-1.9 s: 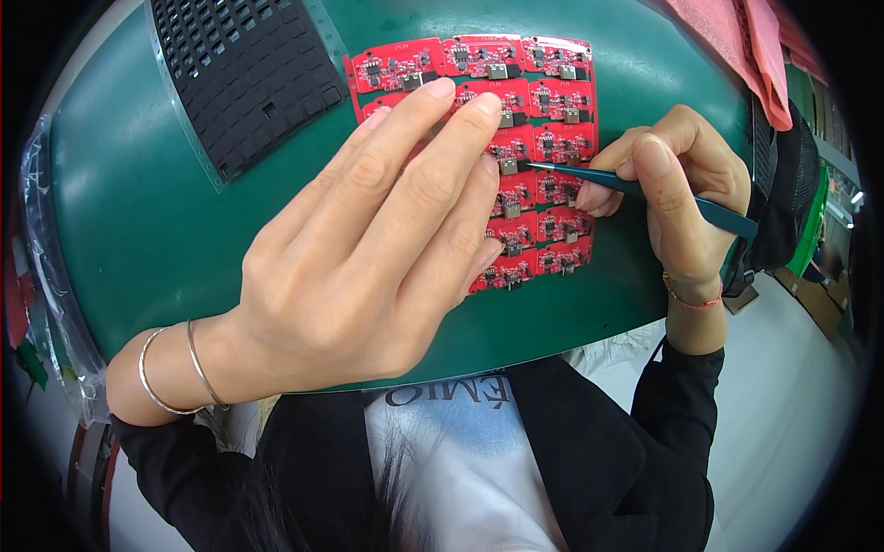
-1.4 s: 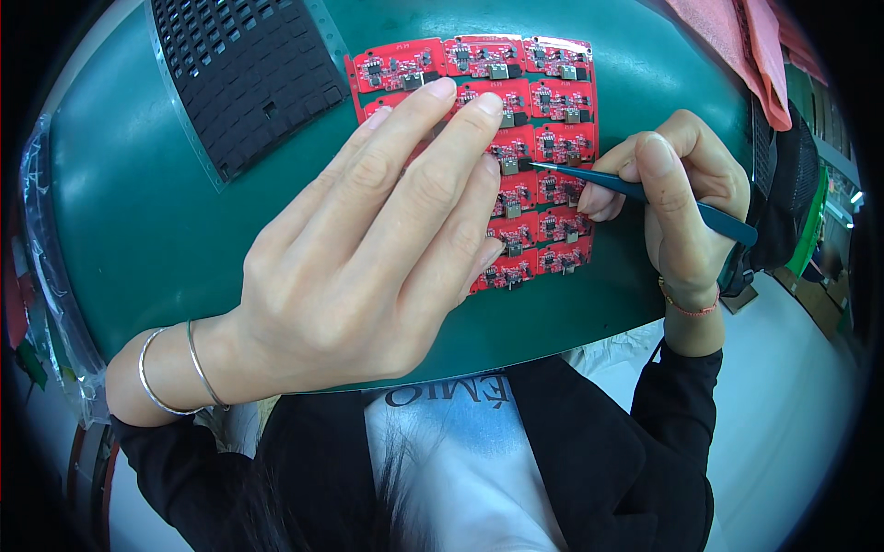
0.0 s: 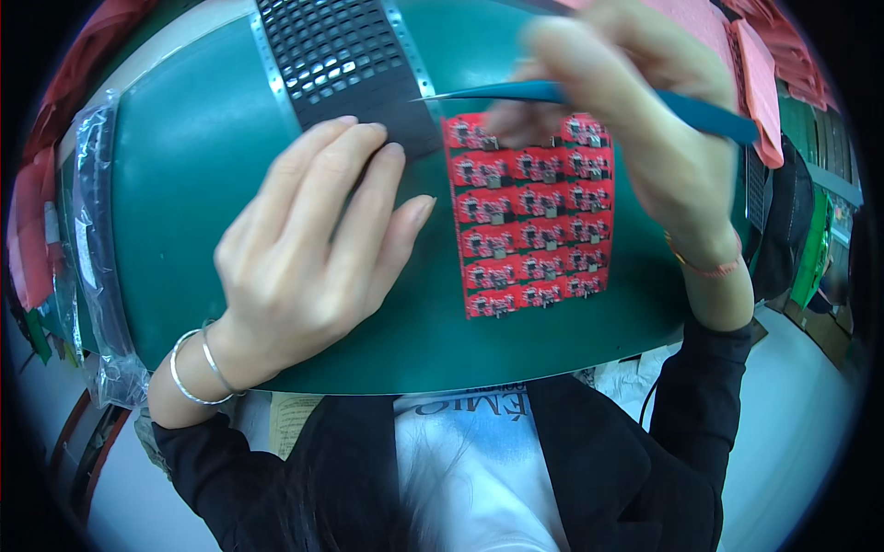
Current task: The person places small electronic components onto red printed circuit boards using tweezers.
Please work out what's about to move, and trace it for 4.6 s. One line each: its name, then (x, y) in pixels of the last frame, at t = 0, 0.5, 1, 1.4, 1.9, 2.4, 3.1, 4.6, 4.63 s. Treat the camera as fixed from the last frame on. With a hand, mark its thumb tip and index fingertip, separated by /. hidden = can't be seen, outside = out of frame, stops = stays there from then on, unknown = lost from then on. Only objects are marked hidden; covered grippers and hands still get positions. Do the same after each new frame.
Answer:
teal tweezers: (594, 97) (421, 36) (402, 26) (691, 212) (682, 235) (677, 231) (546, 41) (634, 241) (635, 239)
red circuit board panel: (532, 214) (532, 214) (532, 214) (532, 214) (539, 210) (536, 207) (541, 193) stops
sheet of black foam pads: (345, 69) (342, 61) (336, 60) (341, 73) (341, 73) (341, 73) (335, 60) (356, 106) (356, 106)
left hand: (389, 198)/(386, 153) (390, 192)/(383, 149) (395, 191)/(396, 145) (493, 267)/(541, 218) (529, 241)/(572, 209) (526, 235)/(575, 207) (395, 186)/(405, 131) (478, 287)/(501, 225) (478, 285)/(501, 222)
right hand: (557, 34)/(537, 80) (333, 21)/(360, 56) outside/(341, 29) (703, 178)/(682, 201) (670, 201)/(663, 220) (659, 203)/(654, 215) outside/(481, 41) (618, 204)/(608, 219) (616, 203)/(606, 218)

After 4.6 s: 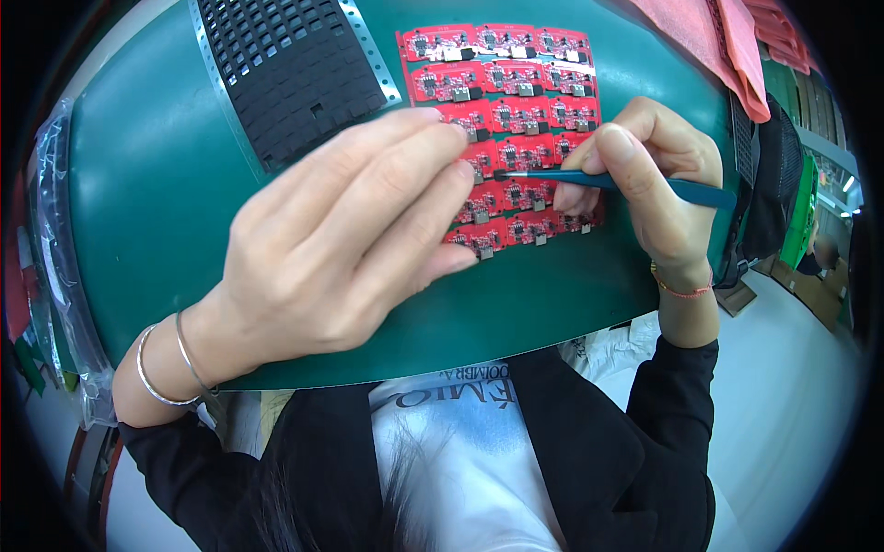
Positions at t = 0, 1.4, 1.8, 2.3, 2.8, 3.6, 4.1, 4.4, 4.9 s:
teal tweezers: (622, 182) outside outside outside (657, 176) (640, 181) (652, 161) outside outside
red circuit board panel: (511, 142) (511, 142) (511, 142) (511, 142) (496, 148) stops
sheet of black foam pads: (290, 66) (274, 39) (274, 42) (280, 48) (277, 63) (277, 63) (277, 63) (272, 38) (274, 37)
left hand: (444, 250)/(461, 173) (352, 165)/(343, 95) (340, 156)/(345, 91) (338, 153)/(346, 93) (479, 250)/(495, 171) (478, 231)/(510, 178) (472, 237)/(512, 176) (365, 170)/(361, 97) (366, 163)/(363, 102)
right hand: (596, 140)/(585, 161) outside outside outside (658, 142)/(644, 162) (614, 151)/(610, 170) (633, 120)/(620, 148) outside outside

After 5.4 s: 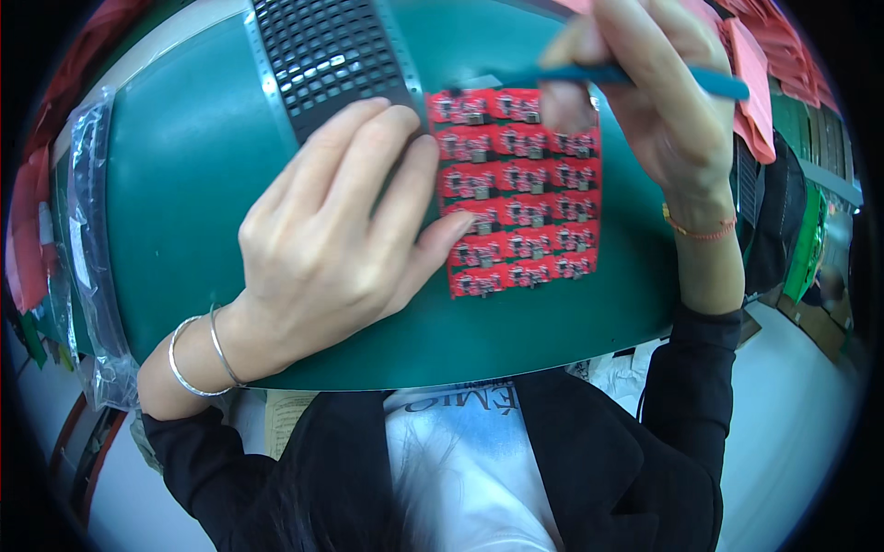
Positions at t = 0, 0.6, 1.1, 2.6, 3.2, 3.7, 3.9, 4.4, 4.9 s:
teal tweezers: (608, 75) (673, 229) (671, 228) (484, 53) (641, 213) (618, 250) (617, 247) (614, 248) (612, 253)
red circuit board panel: (522, 193) (518, 186) (522, 185) (510, 187) (525, 187) (538, 170) stops
sheet of black foam pads: (334, 66) (360, 81) (360, 81) (334, 74) (352, 106) stops
left hand: (435, 213)/(434, 145) (529, 268)/(564, 225) (533, 265)/(565, 224) (371, 204)/(379, 152) (456, 292)/(483, 257) (466, 271)/(484, 238) stops
right hand: (602, 2)/(584, 63) (660, 201)/(647, 217) (656, 200)/(646, 217) (396, 32)/(425, 62) (646, 177)/(629, 194) (590, 223)/(589, 229) (588, 219)/(585, 227) (588, 214)/(586, 231) (579, 222)/(583, 231)

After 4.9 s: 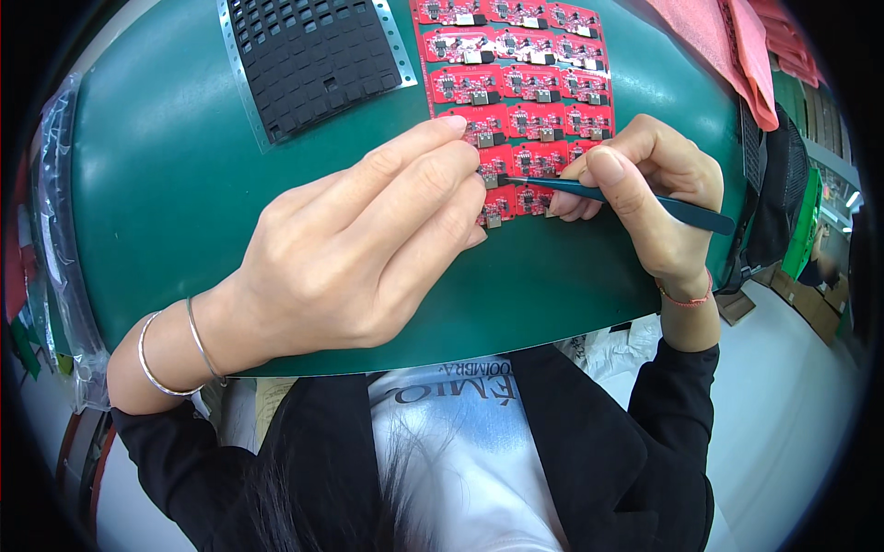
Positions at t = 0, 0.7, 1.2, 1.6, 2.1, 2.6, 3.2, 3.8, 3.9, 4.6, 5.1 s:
teal tweezers: (622, 197) outside outside outside (660, 102) (664, 184) (665, 183) (688, 112) (635, 34) outside (701, 129)
sheet of black foam pads: (314, 55) (304, 16) (305, 15) (302, 21) (306, 26) (306, 26) (306, 26) (306, 26) (311, 11) (298, 23) (306, 13)
left hand: (446, 226)/(464, 179) (352, 139)/(357, 72) (330, 134)/(328, 87) (328, 133)/(324, 86) (403, 197)/(430, 128) (486, 205)/(530, 167) (486, 202)/(531, 165) (448, 180)/(500, 119) (366, 127)/(375, 69) (330, 136)/(337, 87) (452, 211)/(482, 135)
right hand: (580, 159)/(585, 174) outside outside outside (671, 57)/(649, 85) (648, 148)/(642, 167) (644, 152)/(638, 167) (702, 47)/(674, 96) outside/(603, 12) outside (717, 87)/(689, 111)

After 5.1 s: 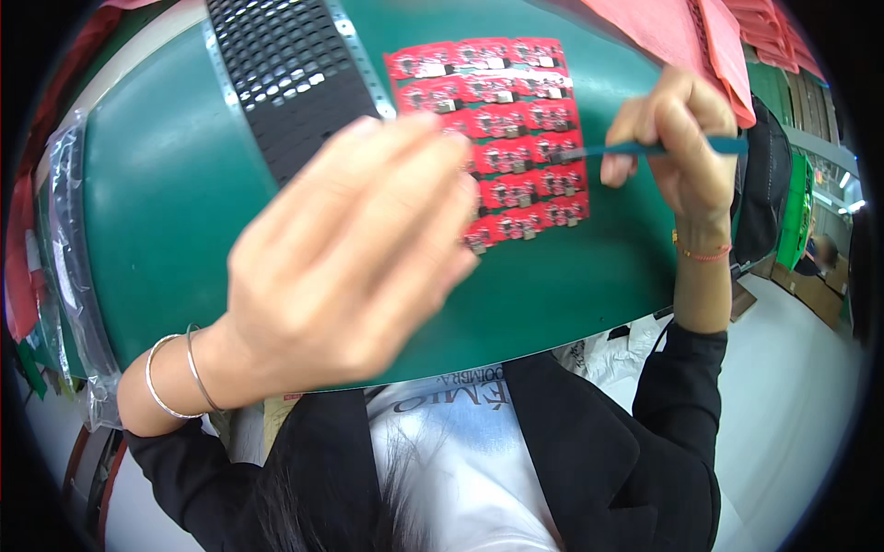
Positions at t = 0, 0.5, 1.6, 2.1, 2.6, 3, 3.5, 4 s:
teal tweezers: (656, 148) (664, 194) (649, 125) (374, 30) (365, 33) (611, 192) (588, 252) (586, 250)
sheet of black foam pads: (294, 76) (294, 76) (294, 76) (300, 67) (313, 72) (306, 99) stops
left hand: (434, 243)/(452, 180) (504, 229)/(545, 191) (408, 201)/(421, 148) (329, 197)/(326, 158) (335, 196)/(330, 151) (390, 266)/(411, 233) (420, 262)/(449, 243) (420, 259)/(451, 242)
right hand: (668, 106)/(645, 132) (650, 171)/(643, 182) (660, 80)/(619, 100) (286, 17)/(322, 60) (275, 29)/(309, 55) (606, 161)/(604, 180) (562, 230)/(562, 234) (558, 230)/(561, 233)

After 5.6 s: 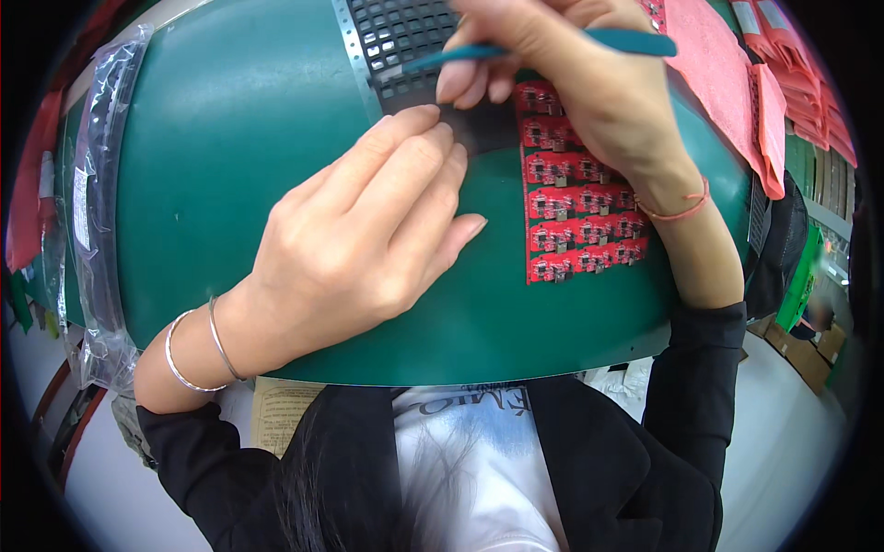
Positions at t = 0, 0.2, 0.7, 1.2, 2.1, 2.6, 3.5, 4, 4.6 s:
teal tweezers: (532, 46) (680, 151) (673, 270) (672, 272) (613, 68) (601, 66) (700, 259) stops
red circuit board panel: (588, 186) (588, 186) (573, 176) (570, 176) (577, 181) (577, 181) (561, 169) stops
sheet of black foam pads: (425, 62) (422, 71) (438, 79) (438, 79) (425, 52) (419, 60) (471, 73) stops
left hand: (429, 212)/(440, 157) (449, 219)/(468, 161) (546, 282)/(574, 261) (547, 275)/(576, 259) (479, 189)/(498, 139) (477, 184)/(493, 139) (574, 264)/(611, 247) (574, 252)/(609, 243) (578, 255)/(616, 245)
right hand: outside/(465, 20) (706, 100)/(678, 131) (661, 251)/(660, 260) (650, 256)/(651, 261) (565, 10)/(568, 60) (538, 20)/(549, 61) (688, 244)/(683, 251) stops

